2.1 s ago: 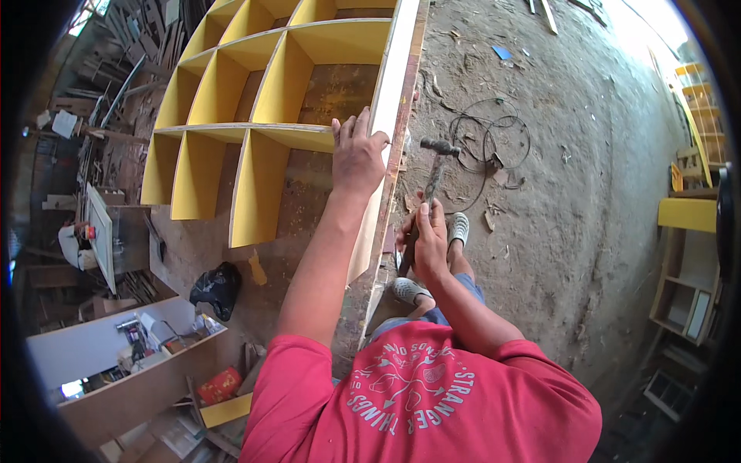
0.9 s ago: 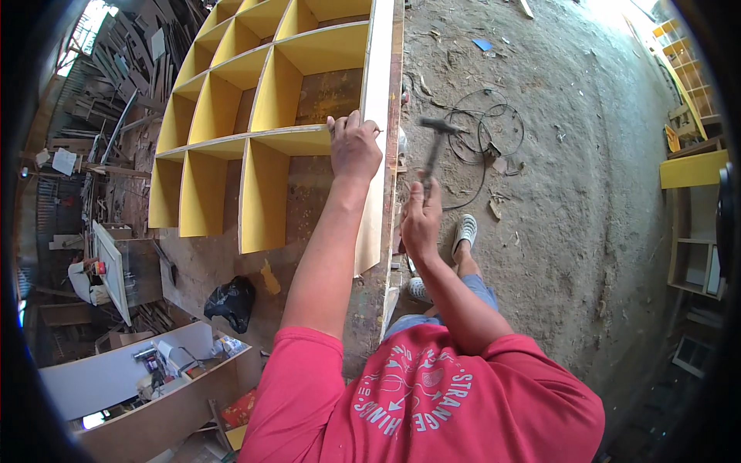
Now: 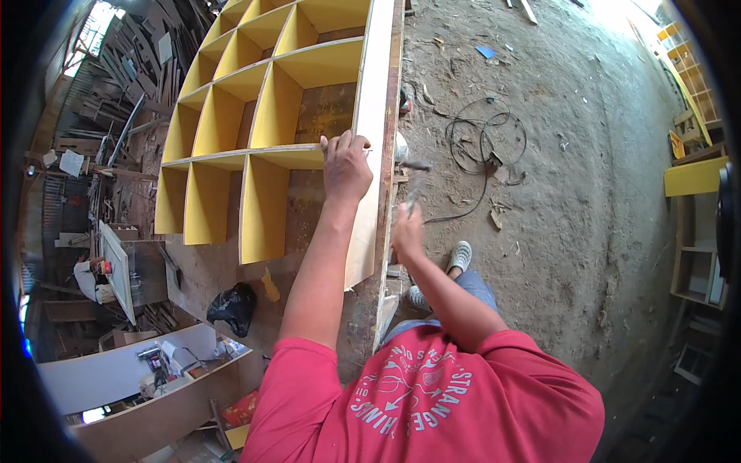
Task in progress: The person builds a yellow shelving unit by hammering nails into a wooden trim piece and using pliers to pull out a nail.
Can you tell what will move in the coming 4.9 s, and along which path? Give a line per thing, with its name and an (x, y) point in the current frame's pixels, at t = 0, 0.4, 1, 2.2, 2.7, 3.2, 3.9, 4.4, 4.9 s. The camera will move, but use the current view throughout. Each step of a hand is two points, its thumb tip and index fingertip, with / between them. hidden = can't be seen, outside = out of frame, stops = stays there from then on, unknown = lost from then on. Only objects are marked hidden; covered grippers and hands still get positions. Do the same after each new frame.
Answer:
ball-peen hammer: (412, 197) (400, 195) (401, 202) (390, 155) (388, 165) (377, 164) (423, 143) (391, 165) (394, 163)
left hand: (364, 152)/(367, 146) (362, 170)/(336, 127) (369, 174)/(351, 150) (361, 159)/(354, 145) (357, 156)/(361, 146) (350, 156)/(356, 145) (375, 176)/(353, 134) (379, 176)/(357, 134) (376, 176)/(355, 140)
right hand: (403, 204)/(401, 205) (394, 209)/(397, 207) (402, 217)/(396, 216) (357, 205)/(388, 176) (363, 212)/(381, 179) (354, 211)/(378, 175) (415, 182)/(433, 151) (404, 198)/(398, 160) (399, 197)/(400, 164)

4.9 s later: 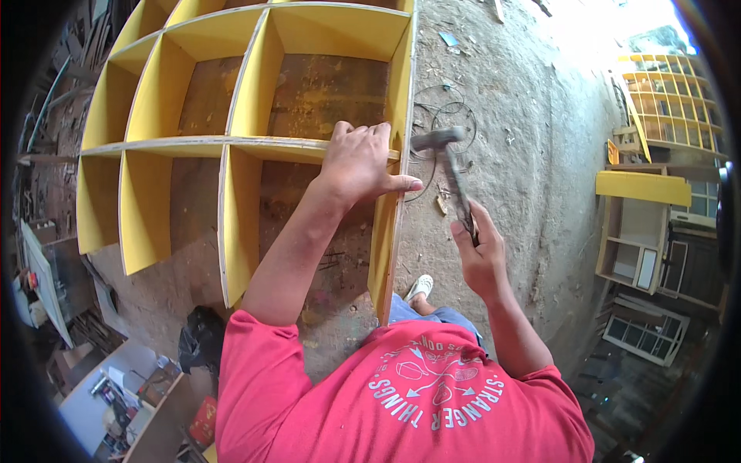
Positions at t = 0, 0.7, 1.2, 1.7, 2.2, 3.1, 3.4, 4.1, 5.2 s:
ball-peen hammer: (455, 185) (420, 211) (421, 214) (420, 214) (456, 218) (425, 223) (437, 221) (470, 224) (423, 221)
left hand: (419, 191)/(381, 136) (405, 184)/(387, 142) (382, 162)/(405, 152) (378, 164)/(407, 153) (377, 162)/(403, 152) (378, 159)/(410, 152) (377, 161)/(411, 162) (384, 160)/(412, 160) (385, 155)/(396, 131)
right hand: (456, 224)/(466, 189) (387, 240)/(403, 219) (394, 239)/(402, 221) (397, 237)/(403, 220) (448, 232)/(430, 229) (420, 238)/(405, 244) (435, 238)/(419, 241) (456, 235)/(438, 235) (425, 236)/(407, 246)

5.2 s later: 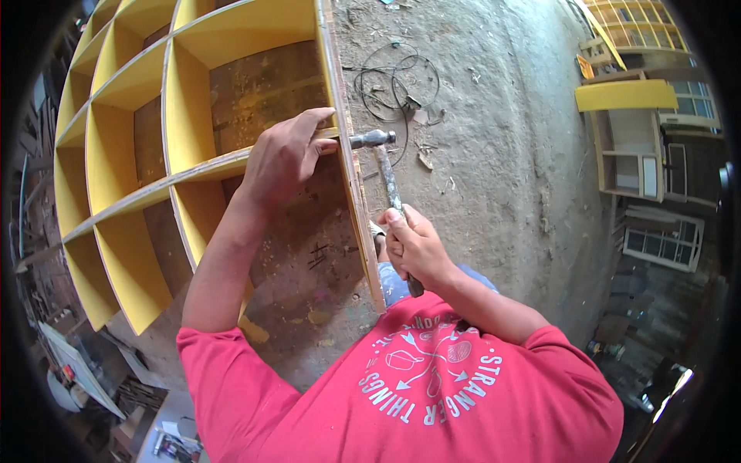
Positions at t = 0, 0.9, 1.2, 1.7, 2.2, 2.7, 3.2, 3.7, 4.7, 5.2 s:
ball-peen hammer: (391, 194) (437, 173) (434, 183) (391, 182) (415, 147) (393, 105) hidden hidden (368, 101) (379, 100)
small metal nail: hidden hidden hidden hidden hidden hidden (298, 306) (425, 201) hidden hidden
left hand: (326, 140)/(327, 112) (315, 154)/(317, 138) (319, 155)/(319, 133) (322, 280)/(321, 274) (330, 265)/(323, 255) (317, 282)/(309, 275) (300, 303)/(296, 303) (429, 205)/(422, 203) (361, 161)/(364, 164) (351, 148)/(348, 161)
right hand: (398, 210)/(383, 225) (429, 191)/(418, 195) (427, 204)/(425, 204) (381, 198)/(381, 207) (423, 158)/(422, 167) (413, 110)/(407, 102) (396, 94)/(384, 97) (362, 86)/(352, 90) (371, 82)/(352, 82) (383, 69)/(370, 73)

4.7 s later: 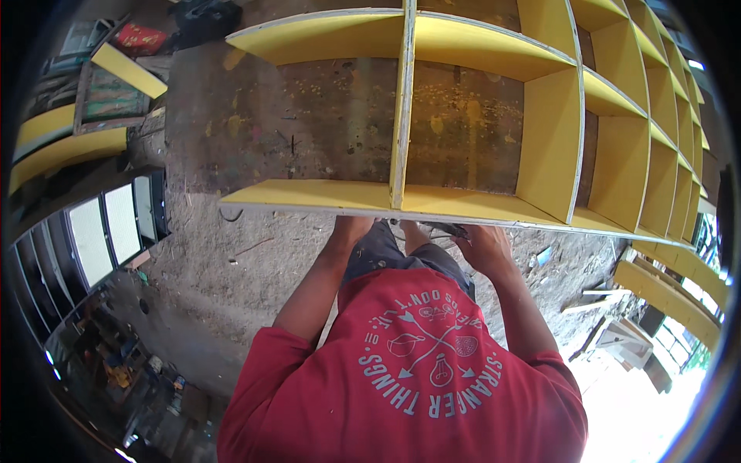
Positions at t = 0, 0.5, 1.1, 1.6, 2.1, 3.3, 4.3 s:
ball-peen hammer: (438, 228) (435, 238) (423, 234) (418, 228) (418, 242) (425, 249) (418, 227)
left hand: (381, 201)/(378, 203) (395, 199)/(384, 191) (394, 200)/(389, 188) (391, 197)/(385, 185) (383, 213)/(377, 203) (405, 152)/(377, 162) (405, 150)/(377, 162)
right hand: (455, 237)/(461, 219) (465, 251)/(465, 237) (449, 251)/(444, 237) (448, 251)/(442, 236) (448, 256)/(443, 240) (443, 262)/(433, 247) (449, 245)/(441, 234)

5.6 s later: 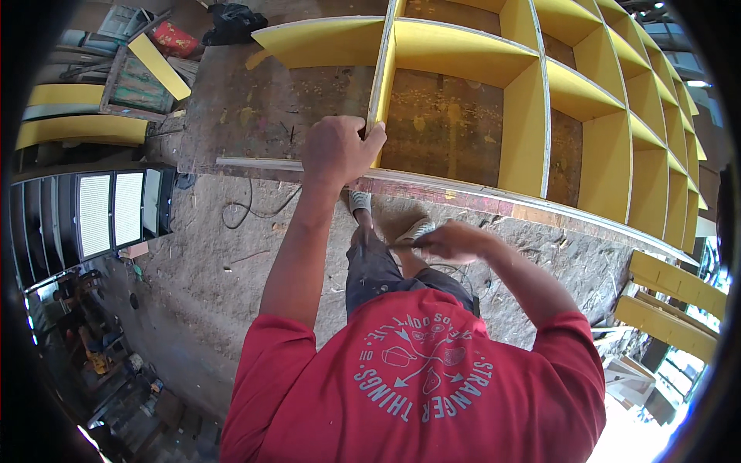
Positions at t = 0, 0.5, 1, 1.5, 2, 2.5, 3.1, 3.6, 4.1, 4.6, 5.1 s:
ball-peen hammer: (396, 245) (396, 215) (395, 271) (396, 247) (396, 207) (401, 242) (399, 240) (394, 206) (401, 262) (398, 244) (399, 203)
right hand: (425, 253)/(415, 247) (428, 229)/(422, 221) (429, 265)/(422, 259) (424, 254)/(414, 245) (429, 220)/(423, 211) (436, 249)/(425, 240) (427, 246)/(415, 234) (428, 221)/(423, 206) (432, 252)/(415, 243) (418, 246)/(406, 233) (431, 214)/(421, 197)

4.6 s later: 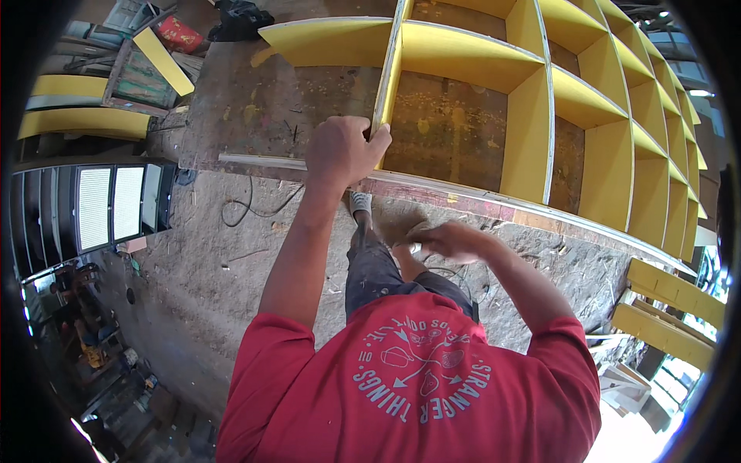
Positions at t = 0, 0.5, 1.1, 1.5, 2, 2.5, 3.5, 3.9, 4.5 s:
ball-peen hammer: (399, 247) (401, 206) (403, 203) (394, 231) (421, 238) (440, 250) (426, 248) (426, 249) (432, 263)
small metal nail: hidden hidden hidden hidden hidden hidden (267, 103) (273, 175) (372, 183)
left hand: (385, 130)/(363, 142) (387, 130)/(366, 141) (387, 131)/(365, 142) (384, 131)/(361, 143) (366, 135)/(351, 152) (288, 130)/(293, 130) (269, 107)/(273, 100) (258, 180)/(270, 170) (371, 191)/(374, 189)
right hand: (419, 249)/(407, 236) (433, 217)/(423, 200) (436, 221)/(427, 202) (428, 237)/(415, 219) (449, 260)/(441, 238) (450, 269)/(451, 250) (434, 275)/(442, 252) (442, 279)/(445, 253) (448, 292)/(450, 264)

